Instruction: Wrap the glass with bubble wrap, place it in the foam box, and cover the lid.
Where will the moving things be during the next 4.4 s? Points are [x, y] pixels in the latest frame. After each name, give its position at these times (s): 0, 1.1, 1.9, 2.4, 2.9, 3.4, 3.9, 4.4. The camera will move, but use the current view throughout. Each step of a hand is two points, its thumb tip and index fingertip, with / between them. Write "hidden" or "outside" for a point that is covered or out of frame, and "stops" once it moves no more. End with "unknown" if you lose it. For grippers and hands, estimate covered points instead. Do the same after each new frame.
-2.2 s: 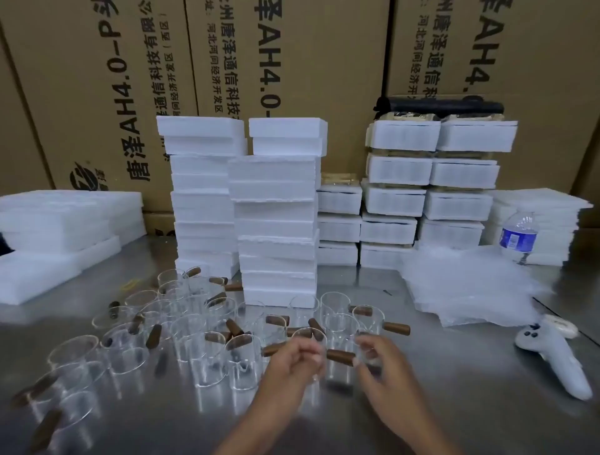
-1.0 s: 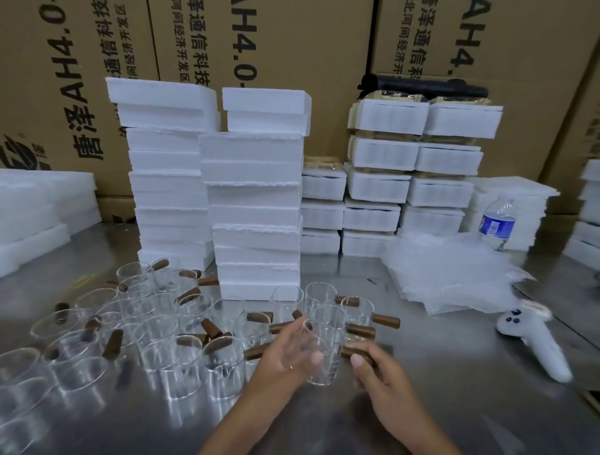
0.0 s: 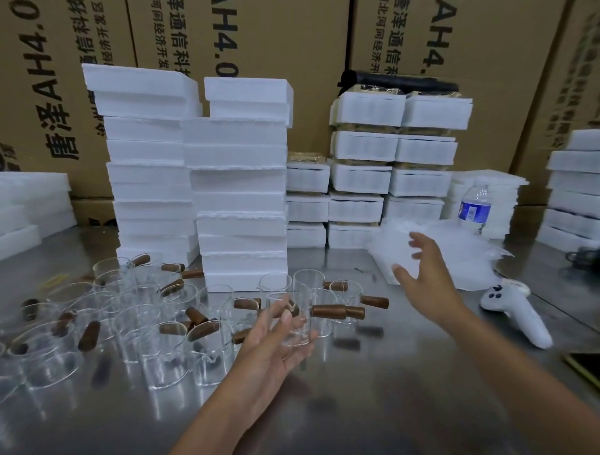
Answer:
glass cup with wooden handle: [290, 318] [267, 306] [264, 305] [310, 334] [359, 282] [368, 284] [384, 279] [371, 293]
bubble wrap sheet: [439, 251] [370, 261] [312, 384] [324, 386] [321, 375] [309, 387] [313, 356] [316, 375]
left hand: [290, 311]/[294, 294] [266, 318]/[282, 283] [265, 315]/[283, 288] [331, 330]/[311, 309] [359, 391]/[347, 334] [328, 379]/[326, 367] [311, 333]/[309, 330] [324, 357]/[329, 331]
right hand: [393, 263]/[405, 234] [364, 289]/[364, 297] [314, 334]/[313, 333] [343, 336]/[333, 323] [385, 312]/[374, 298] [389, 315]/[380, 301] [395, 311]/[387, 304] [398, 317]/[387, 319]

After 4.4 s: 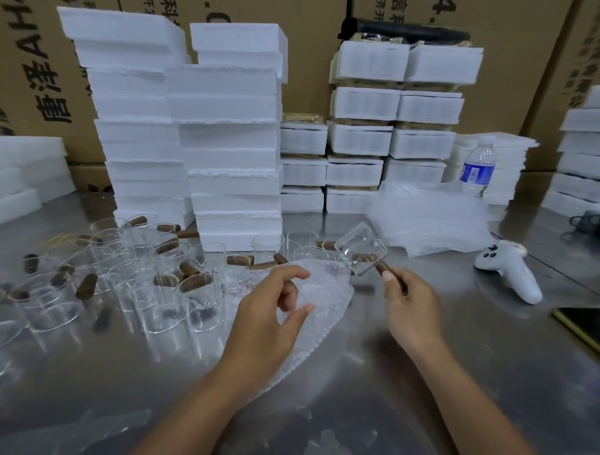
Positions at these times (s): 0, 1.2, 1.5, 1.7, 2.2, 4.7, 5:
glass cup with wooden handle: [361, 249] [350, 251] [337, 271] [319, 275] hidden hidden [265, 276]
bubble wrap sheet: [300, 319] [297, 316] [295, 325] [293, 325] [260, 323] hidden [299, 274]
left hand: [309, 304]/[312, 277] [297, 288]/[298, 272] [315, 294]/[318, 291] [324, 310]/[332, 297] [333, 320]/[356, 312] unknown
right hand: [387, 271]/[377, 273] [385, 272]/[371, 268] [373, 282]/[361, 280] [352, 289]/[338, 286] [335, 319]/[323, 330] unknown

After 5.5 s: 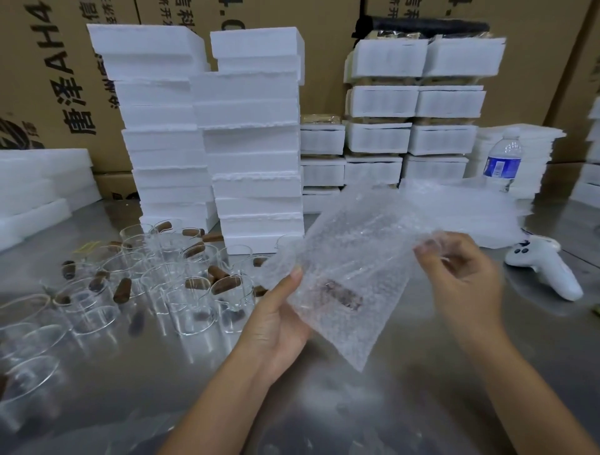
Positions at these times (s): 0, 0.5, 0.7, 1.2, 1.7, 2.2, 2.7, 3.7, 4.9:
glass cup with wooden handle: [305, 284] [299, 273] [299, 271] [324, 288] [337, 310] [337, 309] [327, 302] [325, 304] [331, 308]
bubble wrap sheet: [352, 267] [345, 252] [338, 251] [352, 263] [366, 277] [351, 292] [341, 282] [336, 295] [340, 305]
left hand: [315, 277]/[323, 254] [297, 255]/[309, 248] [296, 253]/[294, 240] [318, 277]/[312, 264] [363, 325]/[347, 286] [367, 321]/[352, 265] [358, 313]/[334, 276] [347, 316]/[327, 289] [357, 327]/[339, 275]
right hand: [416, 243]/[417, 247] [407, 237]/[412, 214] [356, 285]/[340, 275] [360, 254]/[353, 266] [360, 287]/[350, 271] [341, 298]/[343, 279] [368, 268]/[365, 253] [340, 291]/[348, 261] [336, 307]/[340, 299]

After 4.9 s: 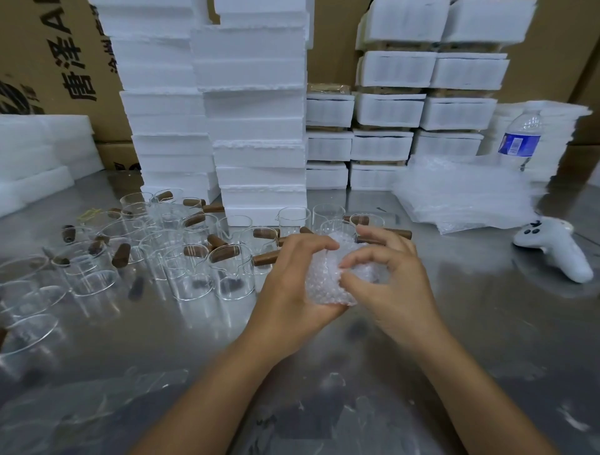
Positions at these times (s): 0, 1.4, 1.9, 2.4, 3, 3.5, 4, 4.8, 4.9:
glass cup with wooden handle: [330, 277] hidden hidden hidden [278, 256] [282, 268] [279, 256] [161, 170] [143, 169]
bubble wrap sheet: [339, 274] hidden hidden hidden [289, 253] [295, 264] [295, 251] [183, 156] [162, 158]
white foam box lid: [248, 42] [248, 42] hidden hidden [462, 215] [458, 280] [445, 275] [319, 288] [320, 313]
white foam box base: [250, 75] [250, 75] hidden hidden [443, 283] [469, 352] [504, 337] stops

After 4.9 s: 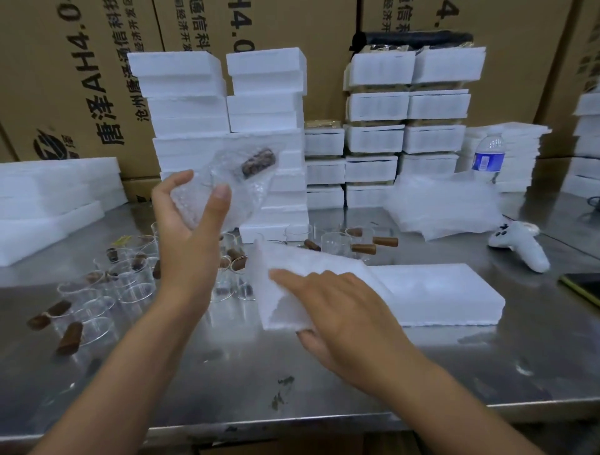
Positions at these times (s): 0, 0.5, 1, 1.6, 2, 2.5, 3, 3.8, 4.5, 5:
glass cup with wooden handle: [211, 195] [301, 216] [415, 252] [397, 274] [377, 278] [375, 281] [375, 281] hidden hidden hidden
bubble wrap sheet: [223, 189] [313, 211] [423, 252] [405, 273] [385, 278] [385, 281] [385, 281] hidden hidden hidden
white foam box lid: [319, 284] [309, 300] [309, 300] [309, 300] [309, 300] [276, 293] [310, 182] [365, 267] [365, 279] [363, 280]
white foam box base: [436, 296] [436, 296] [436, 296] [436, 296] [436, 296] [436, 296] [436, 296] [436, 296] [366, 324] [363, 326]
left hand: [227, 181]/[197, 166] [313, 216]/[285, 181] [430, 265]/[406, 228] [405, 290]/[389, 259] [385, 295]/[370, 245] [320, 287]/[336, 253] [291, 183]/[246, 138] [327, 300]/[302, 246] [324, 304]/[310, 259] [317, 302]/[312, 256]
right hand: [304, 335]/[279, 267] [328, 272]/[337, 241] [445, 236]/[445, 236] [415, 260]/[425, 268] [405, 267]/[416, 258] [444, 280]/[434, 263] [402, 248]/[382, 251] [407, 260]/[406, 266] [405, 266]/[409, 275] [403, 272]/[406, 266]

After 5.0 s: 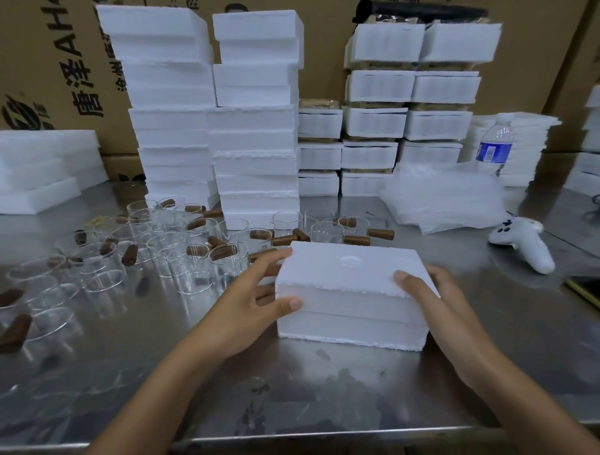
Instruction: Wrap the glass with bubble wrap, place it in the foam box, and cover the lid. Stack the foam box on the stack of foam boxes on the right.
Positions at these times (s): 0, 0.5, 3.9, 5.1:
white foam box lid: [354, 276] [352, 274] [332, 179] [332, 179]
white foam box base: [352, 328] [351, 327] [335, 201] [335, 201]
left hand: [301, 302]/[298, 248] [326, 312]/[306, 252] unknown
right hand: [399, 270]/[403, 263] [403, 280]/[380, 290] unknown

